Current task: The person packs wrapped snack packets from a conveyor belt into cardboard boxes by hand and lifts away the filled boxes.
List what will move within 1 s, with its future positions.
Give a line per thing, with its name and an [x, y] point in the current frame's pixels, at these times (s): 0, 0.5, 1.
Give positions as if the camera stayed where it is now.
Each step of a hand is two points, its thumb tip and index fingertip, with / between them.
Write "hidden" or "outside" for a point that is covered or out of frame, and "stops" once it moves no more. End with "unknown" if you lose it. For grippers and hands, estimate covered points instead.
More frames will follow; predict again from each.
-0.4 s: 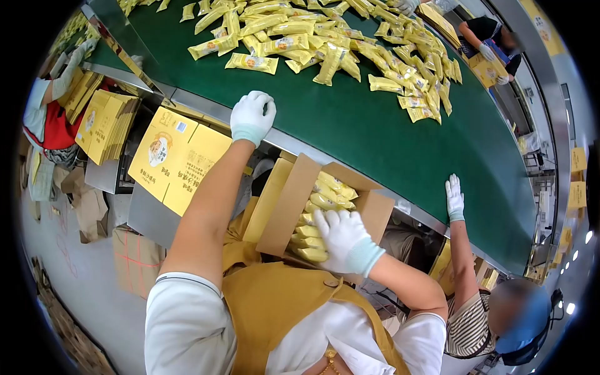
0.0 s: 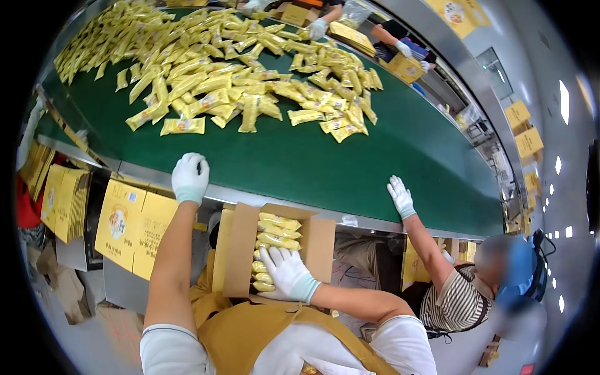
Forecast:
left hand: [203, 161]/[202, 161] [205, 166]/[203, 163] [231, 253]/[232, 243]
right hand: [263, 289]/[264, 248] [295, 218]/[309, 204] [323, 236]/[321, 228]

